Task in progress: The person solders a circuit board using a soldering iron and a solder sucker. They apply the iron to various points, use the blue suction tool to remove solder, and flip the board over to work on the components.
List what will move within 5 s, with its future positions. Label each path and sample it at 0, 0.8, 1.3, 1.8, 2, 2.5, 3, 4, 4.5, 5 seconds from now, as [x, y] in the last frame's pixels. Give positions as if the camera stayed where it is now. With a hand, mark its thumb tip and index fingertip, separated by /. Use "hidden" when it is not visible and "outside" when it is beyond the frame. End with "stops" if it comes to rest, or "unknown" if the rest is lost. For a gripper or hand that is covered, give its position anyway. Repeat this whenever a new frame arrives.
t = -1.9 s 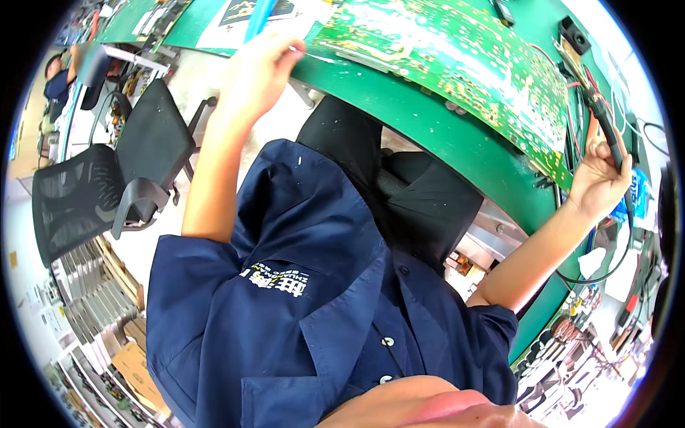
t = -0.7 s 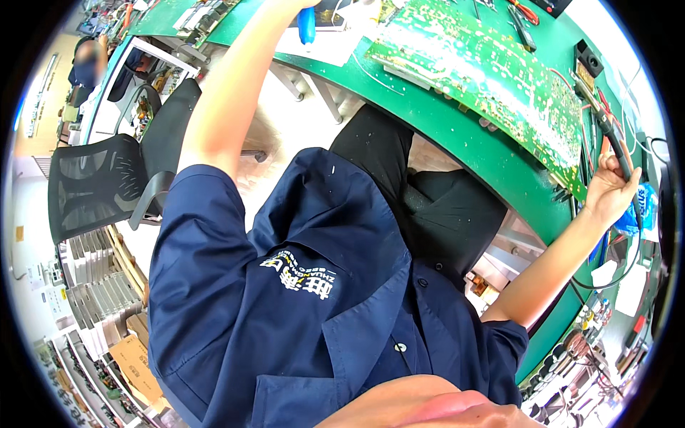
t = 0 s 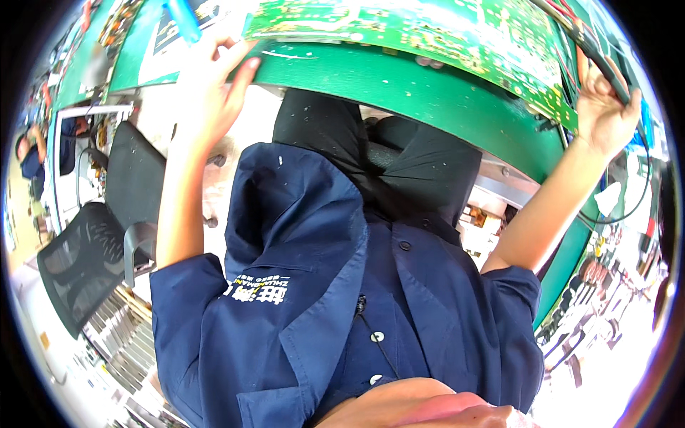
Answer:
soldering iron: [590, 48] [606, 55] [604, 107] [584, 119] [588, 119] [582, 120] [585, 125] [586, 134] stops
solder wire: [268, 52] [373, 49] [452, 64] [413, 89] [432, 100] [436, 109] [439, 106] [432, 105] [427, 105] [426, 86]
left hand: [252, 61]/[252, 41] outside [456, 29]/[464, 13] [431, 44]/[431, 27] [436, 47]/[444, 32] [431, 54]/[442, 37] [431, 53]/[443, 38] [434, 50]/[440, 36] [429, 50]/[436, 36] [435, 37]/[436, 22]
right hand: [637, 99]/[603, 54] [641, 109]/[612, 68] unknown

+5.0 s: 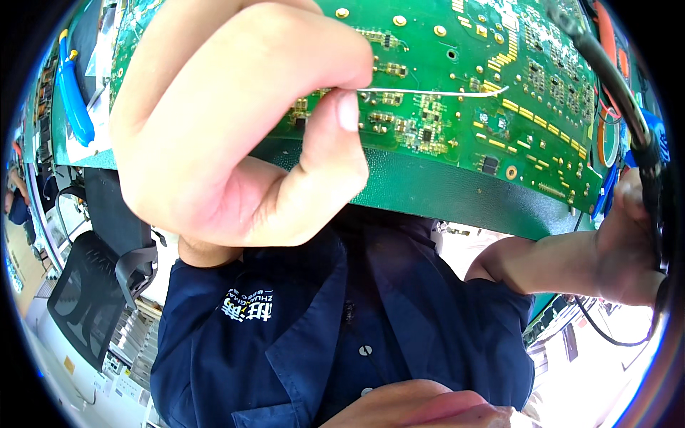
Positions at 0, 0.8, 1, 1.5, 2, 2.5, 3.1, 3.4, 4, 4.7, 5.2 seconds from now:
soldering iron: [601, 218] [594, 233] [590, 234] [579, 238] [575, 239] [572, 243] [572, 245] [571, 248] [561, 268] [550, 275] [550, 277]
solder wire: [380, 90] [390, 89] [392, 92] [395, 94] [397, 99] [402, 88] [405, 83] [407, 66] [401, 67] [389, 61] [242, 16]
left hand: [334, 87]/[332, 50] [337, 75]/[350, 45] [339, 78]/[350, 50] [351, 86]/[359, 60] [359, 91]/[372, 67] [356, 69]/[377, 60] [366, 79]/[386, 65] [376, 83]/[396, 64] [376, 82]/[391, 55] [377, 90]/[398, 53] [386, 106]/[408, 66]

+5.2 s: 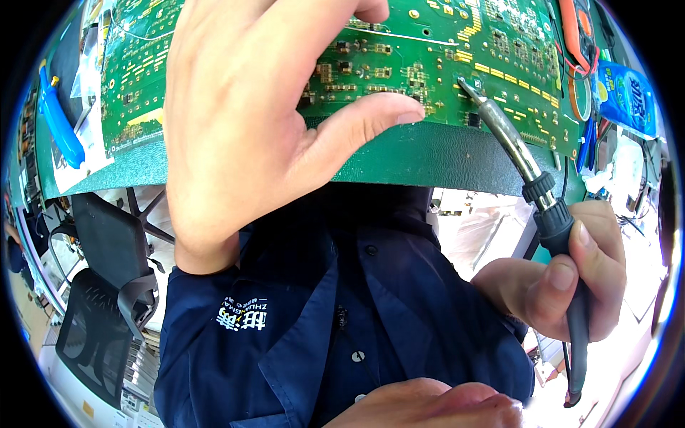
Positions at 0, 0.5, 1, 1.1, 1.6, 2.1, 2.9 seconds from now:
soldering iron: [549, 212] [542, 209] [529, 215] [528, 216] [539, 206] [547, 179] [543, 182]
left hand: [382, 85]/[398, 49] [386, 89]/[403, 47] [390, 91]/[407, 41] [391, 90]/[409, 40] [384, 64]/[402, 2] [197, 67]/[179, 23] unknown
right hand: [568, 267]/[575, 228] [543, 244]/[573, 234] [524, 246]/[559, 240] [522, 246]/[559, 241] [537, 242]/[569, 227] [556, 204]/[573, 199] [553, 199]/[567, 199]

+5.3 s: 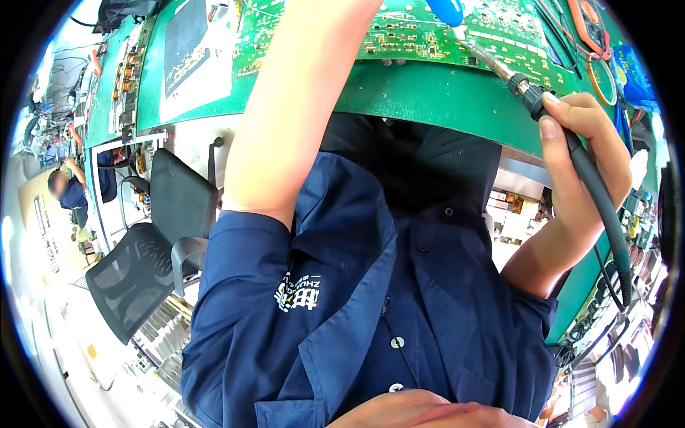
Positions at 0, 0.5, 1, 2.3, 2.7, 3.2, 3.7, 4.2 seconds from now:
soldering iron: [532, 98] [529, 104] [576, 112] [581, 51] [572, 45] [576, 51] [620, 117] [507, 144]
blue solder sucker: hidden [241, 30] [211, 99] [217, 131] [217, 118] [203, 106] [157, 161] [357, 157]
right hand: [546, 118]/[552, 103] [536, 131]/[547, 113] [591, 161]/[600, 123] [587, 93]/[601, 74] [580, 83]/[595, 62] [585, 84]/[591, 58] [626, 202]/[636, 117] [554, 334]/[511, 124]

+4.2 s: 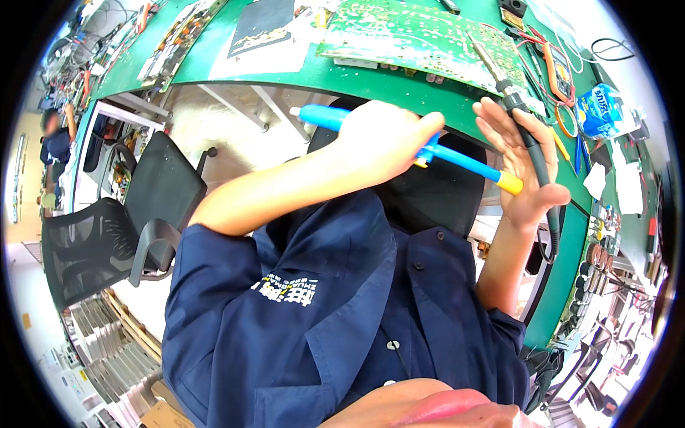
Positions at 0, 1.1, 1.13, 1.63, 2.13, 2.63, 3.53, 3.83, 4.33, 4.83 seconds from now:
green circuit board: [423, 37] [423, 37] [423, 37] [423, 37] [423, 37] [423, 37] [423, 37] [423, 37] [423, 37] [459, 43]
soldering iron: [513, 100] [573, 100] [573, 103] [559, 96] [544, 87] [569, 94] [530, 11] [529, 17] hidden hidden
blue solder sucker: [396, 141] [244, 44] [249, 40] [268, 22] stops
left hand: [417, 148]/[425, 130] [263, 21]/[245, 23] [262, 19]/[243, 25] [362, 58]/[364, 40] [428, 81]/[430, 58] [429, 88]/[430, 57] [436, 90]/[432, 68] [433, 90]/[429, 66] [431, 82]/[428, 62] [446, 86]/[446, 70]
right hand: [570, 198]/[510, 105] [596, 145]/[583, 105] [599, 141]/[581, 98] [550, 94]/[559, 82] [524, 95]/[540, 82] [580, 112]/[576, 104] outside/[523, 7] [515, 9]/[517, 21] [537, 36]/[526, 36] [543, 150]/[546, 145]

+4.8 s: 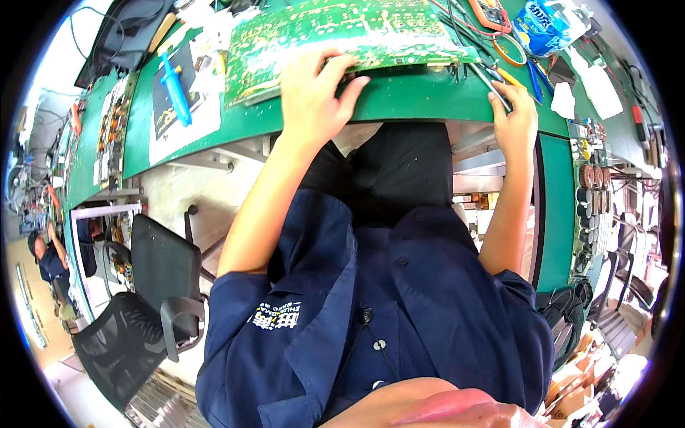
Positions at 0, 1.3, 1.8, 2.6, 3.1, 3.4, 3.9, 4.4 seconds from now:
green circuit board: [348, 32] [334, 33] [350, 7] outside outside outside [355, 4] [346, 9]
metal tweezers: [491, 88] [482, 75] [500, 32] [512, 42] [519, 48] [516, 41] [514, 3] outside
left hand: [361, 77]/[353, 62] [339, 66]/[335, 57] [335, 8]/[325, 3] outside outside outside outside outside
right hand: [494, 93]/[496, 85] [459, 87]/[465, 69] [484, 28]/[481, 23] [539, 76]/[524, 69] [487, 41]/[490, 37] [493, 32]/[495, 30] [498, 10]/[468, 8] [486, 4]/[448, 2]

